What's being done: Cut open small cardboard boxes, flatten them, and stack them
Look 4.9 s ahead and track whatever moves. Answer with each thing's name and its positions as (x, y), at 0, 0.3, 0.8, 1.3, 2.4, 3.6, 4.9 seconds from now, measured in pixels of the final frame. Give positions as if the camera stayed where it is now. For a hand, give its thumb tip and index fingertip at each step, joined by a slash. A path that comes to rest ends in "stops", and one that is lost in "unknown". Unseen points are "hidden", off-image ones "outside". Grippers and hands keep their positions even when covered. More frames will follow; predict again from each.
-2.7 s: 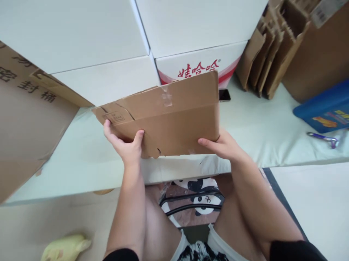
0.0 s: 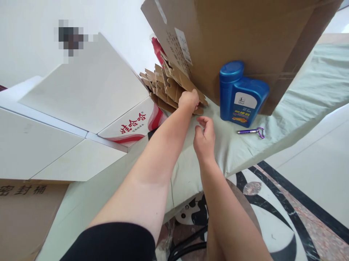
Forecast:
flattened brown cardboard box: (184, 81) (191, 89) stops
left hand: (195, 90)/(198, 97) (200, 99)/(196, 112) (131, 167)/(131, 181) (100, 192)/(109, 204) (53, 249)/outside outside (33, 250)/(46, 231)
right hand: (198, 128)/(198, 120) (196, 127)/(197, 122) (181, 134)/(181, 131) (138, 165)/(141, 161) (124, 209)/(126, 205) (38, 199)/(44, 192) (92, 228)/(84, 240)

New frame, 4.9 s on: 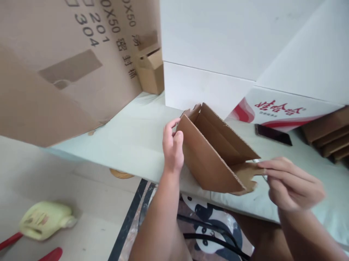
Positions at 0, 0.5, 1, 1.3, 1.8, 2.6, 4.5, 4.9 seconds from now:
small taped brown cardboard box: (214, 151) outside outside outside outside outside outside (348, 169)
left hand: (178, 130)/(180, 121) (227, 136)/(216, 114) unknown
right hand: (269, 174)/(261, 178) (300, 176)/(299, 177) (326, 173)/(326, 176) (293, 171)/(293, 163) (303, 171)/(325, 153) (289, 174)/(285, 172) (311, 174)/(285, 157) (303, 163)/(282, 148)

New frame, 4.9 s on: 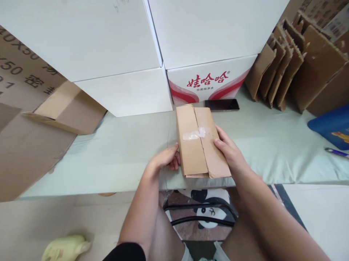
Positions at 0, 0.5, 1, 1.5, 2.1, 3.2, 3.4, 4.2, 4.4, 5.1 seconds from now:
small taped brown cardboard box: (201, 142) (194, 144) (194, 145) (194, 145) (194, 145) (195, 146) (193, 146) stops
white utility knife: (212, 151) (212, 151) (212, 151) (212, 151) (234, 120) (225, 153) (219, 155) (204, 163) (203, 163) (206, 166)
left hand: (182, 144)/(179, 161) (177, 139)/(180, 134) (184, 143)/(187, 134) (185, 144)/(188, 134) (185, 143)/(188, 134) (189, 144)/(188, 132) (188, 143)/(188, 132) (188, 144)/(188, 133) stops
right hand: (212, 137)/(208, 124) (205, 144)/(198, 131) (214, 143)/(212, 134) (205, 146)/(203, 139) (225, 125)/(230, 121) (208, 148)/(207, 143) (204, 151)/(202, 147) (197, 154)/(196, 154) (198, 154)/(196, 153) (199, 158)/(198, 158)

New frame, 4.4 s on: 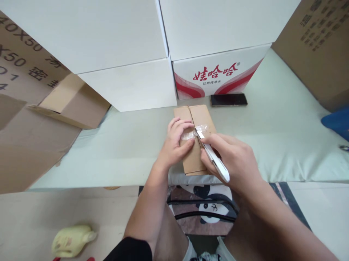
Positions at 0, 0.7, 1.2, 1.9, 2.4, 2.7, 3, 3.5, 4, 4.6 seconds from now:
small taped brown cardboard box: (197, 141) (197, 141) (198, 141) (197, 141) (198, 141) (198, 141) (201, 141) (201, 141) (202, 141) (208, 143)
white utility knife: (213, 157) (217, 160) (238, 164) (218, 155) (212, 162) (216, 169) (261, 157) (243, 132) (225, 133) (245, 138)
left hand: (195, 139)/(194, 128) (195, 139)/(194, 129) (195, 138)/(194, 129) (195, 139)/(195, 130) (195, 139)/(196, 132) (194, 139)/(195, 132) (194, 138)/(195, 131) (193, 138)/(194, 131) (193, 138)/(194, 130) (213, 154)/(214, 149)
right hand: (206, 148)/(204, 148) (207, 152)/(207, 153) (218, 154)/(216, 154) (208, 148)/(206, 146) (207, 153)/(205, 155) (209, 158)/(208, 163) (239, 144)/(228, 150) (229, 134)/(231, 128) (228, 130)/(221, 123) (223, 161)/(212, 149)

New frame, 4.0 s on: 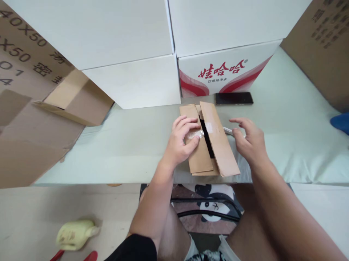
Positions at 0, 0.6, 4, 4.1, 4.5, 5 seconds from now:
small taped brown cardboard box: (207, 140) (215, 141) (205, 118) (205, 118) (210, 117) (213, 117)
white utility knife: (231, 132) (255, 138) hidden hidden hidden hidden
left hand: (198, 137)/(199, 129) (220, 153)/(220, 148) (189, 131)/(172, 109) (188, 131)/(170, 108) (181, 137)/(180, 112) (184, 140)/(187, 118)
right hand: (234, 129)/(226, 121) (231, 161)/(219, 148) unknown

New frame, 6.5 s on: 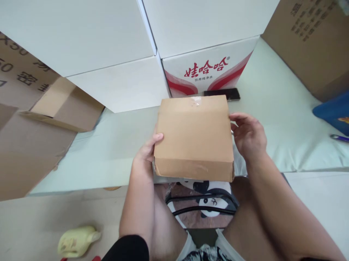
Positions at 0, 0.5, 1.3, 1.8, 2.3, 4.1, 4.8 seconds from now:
small taped brown cardboard box: (194, 138) (198, 156) (199, 146) (178, 118) (187, 119) (201, 132) (214, 146)

